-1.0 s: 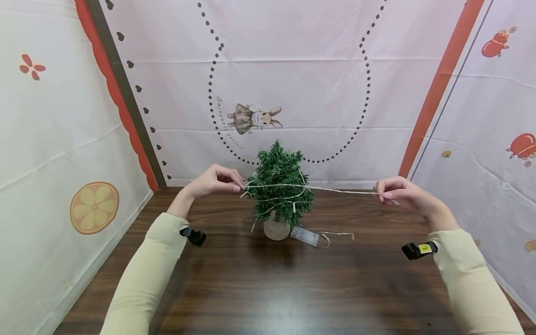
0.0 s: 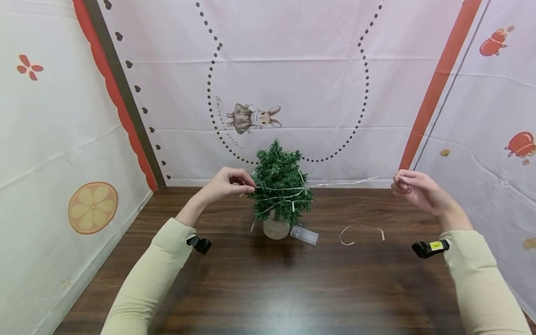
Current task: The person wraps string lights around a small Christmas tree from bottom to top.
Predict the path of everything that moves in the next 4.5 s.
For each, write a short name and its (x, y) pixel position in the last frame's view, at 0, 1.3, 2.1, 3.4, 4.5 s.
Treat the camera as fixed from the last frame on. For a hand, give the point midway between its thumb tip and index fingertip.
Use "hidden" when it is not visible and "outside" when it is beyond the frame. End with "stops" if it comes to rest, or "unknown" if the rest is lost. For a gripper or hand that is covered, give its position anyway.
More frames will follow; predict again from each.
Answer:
white string lights: (295, 189) (308, 195) (319, 198) (304, 187) (295, 176)
left hand: (250, 189) (326, 154) (357, 167) (319, 135) (271, 122)
right hand: (397, 182) (379, 164) (369, 164) (404, 165) (392, 156)

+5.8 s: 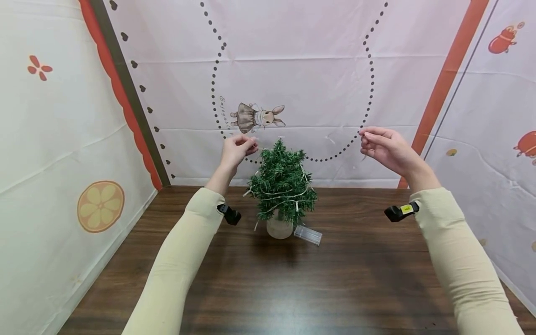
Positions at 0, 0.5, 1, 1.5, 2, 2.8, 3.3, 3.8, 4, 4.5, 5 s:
left hand: (252, 141) (247, 138) (250, 137) (248, 150) (245, 144) (237, 159) (240, 178) (240, 175) (244, 182) (255, 156) (293, 142)
right hand: (361, 135) (354, 132) (352, 131) (352, 128) (347, 127) (349, 153) (353, 177) (363, 184) (363, 183) (366, 164) (358, 149)

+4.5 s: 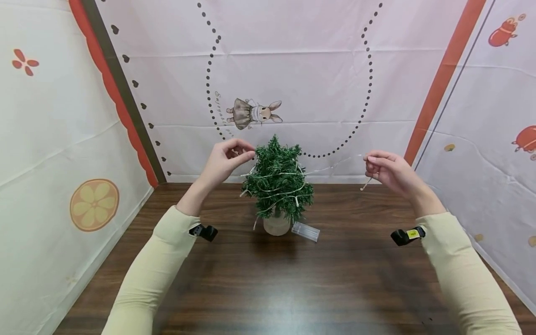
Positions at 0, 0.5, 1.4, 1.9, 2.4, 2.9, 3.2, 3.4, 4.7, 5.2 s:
left hand: (250, 152) (290, 138) (323, 144) (305, 134) (296, 129) (284, 130) (281, 129) (276, 131) (263, 144) (261, 147)
right hand: (365, 160) (357, 144) (343, 135) (338, 134) (331, 133) (322, 132) (313, 131) (307, 130) (298, 145) (295, 150)

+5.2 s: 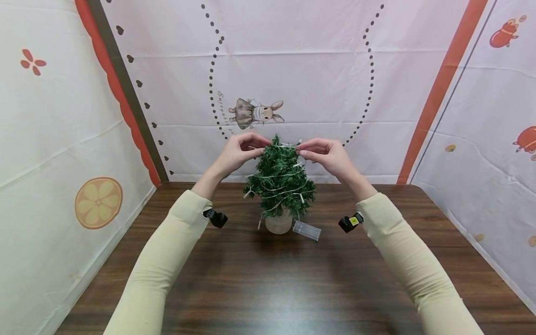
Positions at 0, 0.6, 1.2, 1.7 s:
right hand: (297, 150) (297, 158) stops

